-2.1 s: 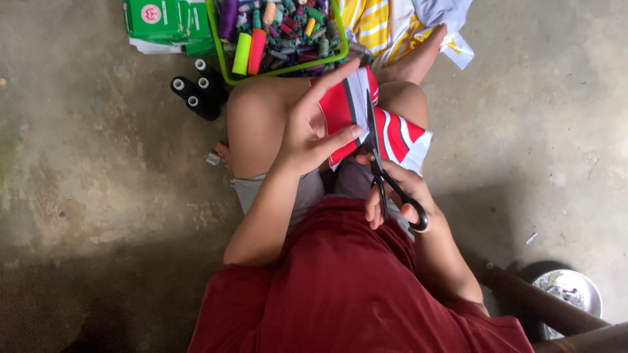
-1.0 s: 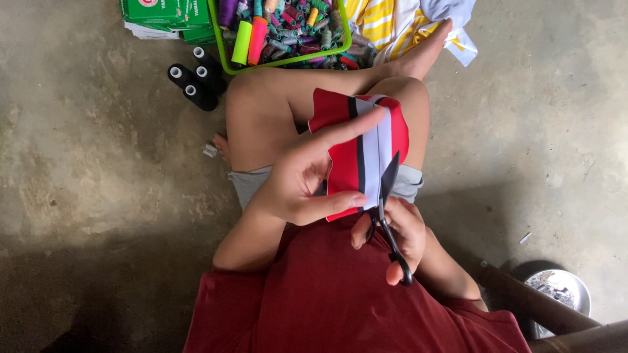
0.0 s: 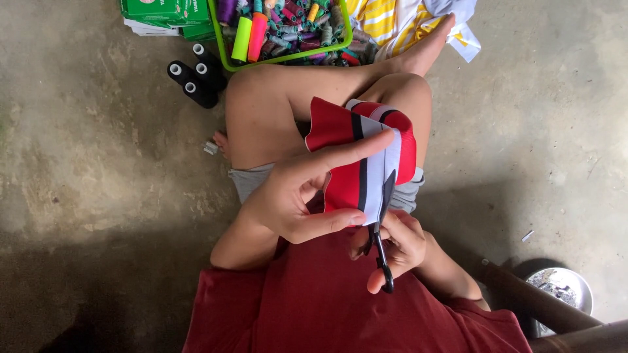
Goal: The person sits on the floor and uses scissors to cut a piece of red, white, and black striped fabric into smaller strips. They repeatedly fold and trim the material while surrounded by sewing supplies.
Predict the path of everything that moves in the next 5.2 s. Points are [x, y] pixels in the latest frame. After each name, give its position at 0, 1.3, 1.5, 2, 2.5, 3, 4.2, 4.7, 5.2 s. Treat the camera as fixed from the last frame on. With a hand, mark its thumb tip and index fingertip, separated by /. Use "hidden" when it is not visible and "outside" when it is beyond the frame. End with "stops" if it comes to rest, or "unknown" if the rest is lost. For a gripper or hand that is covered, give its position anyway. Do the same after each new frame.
black scissors: [377, 224] [421, 136] [406, 118] [474, 131] [417, 137] [389, 168] [380, 197] stops
red, white and black striped fabric: [363, 159] [367, 146] [354, 143] [392, 111] [373, 121] [360, 95] [365, 142] stops
left hand: [368, 217]/[384, 138] [375, 206]/[394, 144] [341, 112]/[354, 104] [357, 140]/[374, 126] [355, 114]/[361, 87] [358, 102]/[362, 41] [374, 173]/[375, 84] [374, 180]/[377, 91] [373, 178]/[376, 91]
right hand: [373, 294]/[381, 209] [379, 164]/[404, 136] [397, 148]/[402, 151] [450, 150]/[468, 116] [420, 174]/[412, 128] [428, 222]/[377, 159] [383, 259]/[383, 181] [373, 251]/[385, 183] [362, 243]/[381, 182]

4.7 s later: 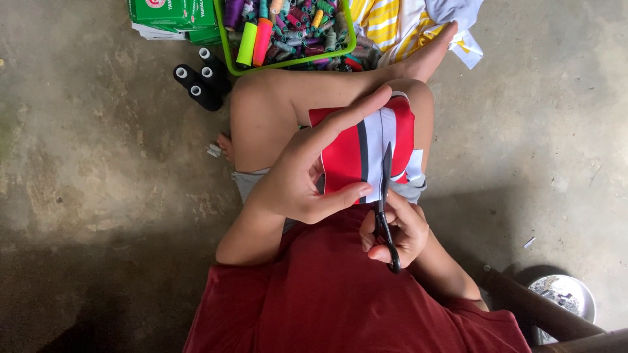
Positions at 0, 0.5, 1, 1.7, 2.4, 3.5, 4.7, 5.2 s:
black scissors: [380, 205] [378, 202] [373, 196] [432, 140] [566, 105] [396, 156] [431, 155] [391, 123]
red, white and black striped fabric: [365, 149] [364, 149] [360, 146] [366, 175] [428, 102] [381, 152] [368, 121] [366, 150]
left hand: [375, 184]/[379, 96] [373, 182]/[378, 96] [366, 170]/[361, 80] [362, 183]/[379, 157] [374, 105]/[380, 85] [354, 177]/[363, 161] [367, 115]/[368, 66] [364, 154]/[374, 117]
right hand: [373, 255]/[386, 188] [362, 247]/[382, 186] [360, 237]/[377, 186] [398, 159]/[434, 136] [499, 126]/[560, 100] [384, 172]/[381, 140] [403, 199]/[420, 143] [369, 151]/[390, 117]

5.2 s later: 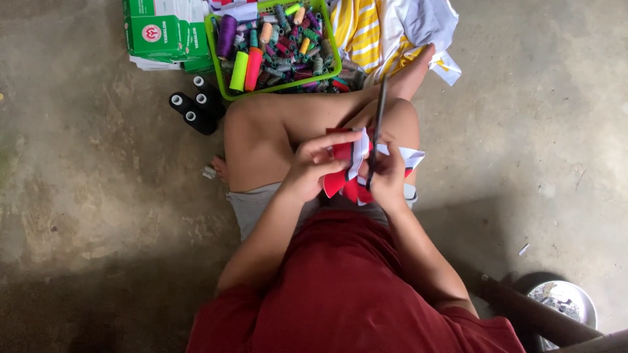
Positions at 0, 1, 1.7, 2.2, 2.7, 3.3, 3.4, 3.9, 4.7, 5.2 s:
black scissors: [376, 137] [396, 137] [392, 175] [376, 185] [373, 186] [368, 188] [367, 188] [367, 189] [403, 145] [386, 147]
red, white and black striped fabric: [353, 163] [350, 166] [354, 128] [352, 130] [349, 131] [350, 139] [350, 139] [351, 141] [351, 153] [359, 162]
left hand: [351, 166]/[358, 132] [347, 155]/[349, 137] [366, 116]/[371, 80] [359, 136]/[364, 78] [362, 158]/[365, 73] [360, 172]/[358, 80] [360, 172]/[358, 80] [360, 175]/[359, 83] [358, 174]/[369, 140] [330, 196]/[348, 170]
right hand: [356, 164]/[375, 132] [370, 165]/[393, 127] [394, 218]/[379, 165] [385, 240]/[361, 184] [376, 243]/[357, 184] [365, 238]/[355, 185] [364, 238]/[355, 185] [358, 234]/[354, 188] [368, 162]/[399, 135] [379, 171]/[395, 140]

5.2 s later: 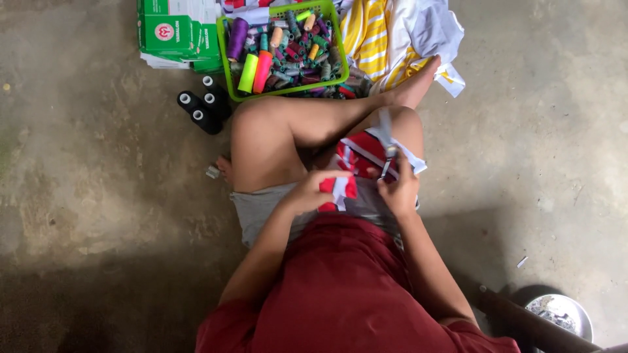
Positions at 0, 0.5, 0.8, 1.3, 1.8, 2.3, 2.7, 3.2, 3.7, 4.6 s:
black scissors: [389, 153] [453, 139] [509, 158] [368, 162] [418, 146] [420, 146] [452, 133] [433, 142] [471, 116] [367, 122]
red, white and black striped fabric: [361, 167] [367, 150] [382, 144] [370, 193] [376, 177] [386, 177] [408, 170] [409, 178] [419, 183] [377, 171]
left hand: [332, 200]/[350, 175] [313, 122]/[332, 106] [320, 149]/[334, 142] [358, 186]/[373, 176] [341, 170]/[357, 163] [380, 166]/[393, 148] [399, 165]/[414, 144] [390, 182]/[410, 160] [376, 180]/[391, 151] [349, 186]/[357, 160]
right hand: [381, 177]/[397, 146] [435, 155]/[455, 126] [479, 174]/[501, 151] [365, 203]/[368, 164] [389, 172]/[411, 141] [394, 167]/[414, 135] [425, 168]/[441, 129] [415, 184]/[414, 143] [442, 153]/[454, 112] [352, 154]/[353, 126]

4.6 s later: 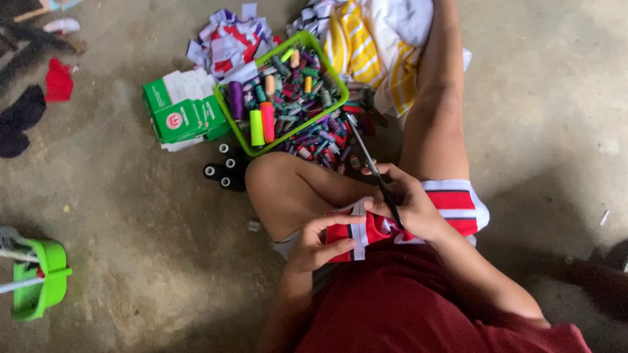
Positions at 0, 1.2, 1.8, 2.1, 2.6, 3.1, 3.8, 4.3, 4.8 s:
black scissors: [376, 174] [410, 208] [424, 202] [431, 189] [441, 194] [422, 265] [410, 274] [404, 282] [401, 280]
red, white and black striped fabric: [388, 224] [394, 260] [393, 246] [404, 245] [404, 240] [411, 216] [403, 249] [400, 247] [397, 250]
left hand: [360, 241]/[368, 213] [375, 259]/[384, 228] [380, 247]/[384, 208] [370, 234]/[385, 211] [376, 215]/[385, 193] [408, 213]/[418, 162] [408, 259]/[423, 208] [403, 275]/[415, 202] [402, 276]/[413, 206]
right hand: [363, 206]/[363, 176] [396, 236]/[395, 203] [406, 222]/[410, 194] [409, 210]/[426, 187] [417, 226]/[436, 192] [445, 341]/[414, 250] outside/[401, 260] outside/[397, 266] [402, 349]/[395, 266]

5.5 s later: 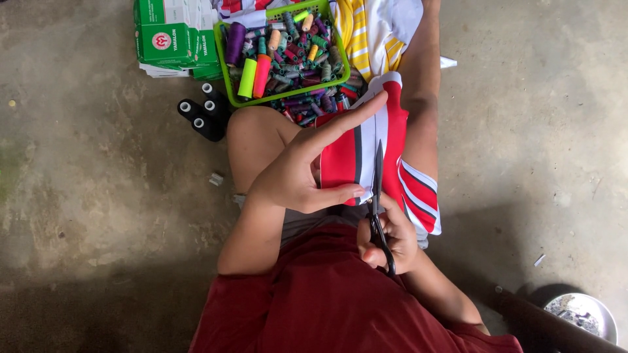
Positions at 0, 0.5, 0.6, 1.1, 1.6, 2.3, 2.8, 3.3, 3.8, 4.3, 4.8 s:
black scissors: [374, 206] [372, 208] [372, 208] [370, 208] [373, 200] [372, 200] [372, 201] [370, 202] [367, 208] [413, 173] [430, 138]
red, white and black striped fabric: [367, 151] [367, 154] [367, 154] [366, 154] [359, 152] [363, 150] [361, 152] [361, 153] [360, 156] [370, 187] [369, 173]
left hand: [370, 185]/[380, 100] [369, 188]/[377, 103] [368, 188]/[377, 103] [366, 186]/[376, 103] [360, 163]/[368, 99] [363, 188]/[369, 107] [363, 195]/[369, 111] [359, 197]/[369, 113] [356, 197]/[370, 114] [364, 187]/[380, 148] [339, 162]/[355, 154]
right hand: [368, 257]/[372, 192] [365, 251]/[370, 194] [364, 251]/[370, 193] [359, 248]/[364, 194] [371, 251]/[367, 194] [365, 251]/[362, 190] [365, 255]/[362, 193] [355, 247]/[360, 193] [351, 239]/[359, 192] [383, 178]/[434, 146] [395, 163]/[431, 127]

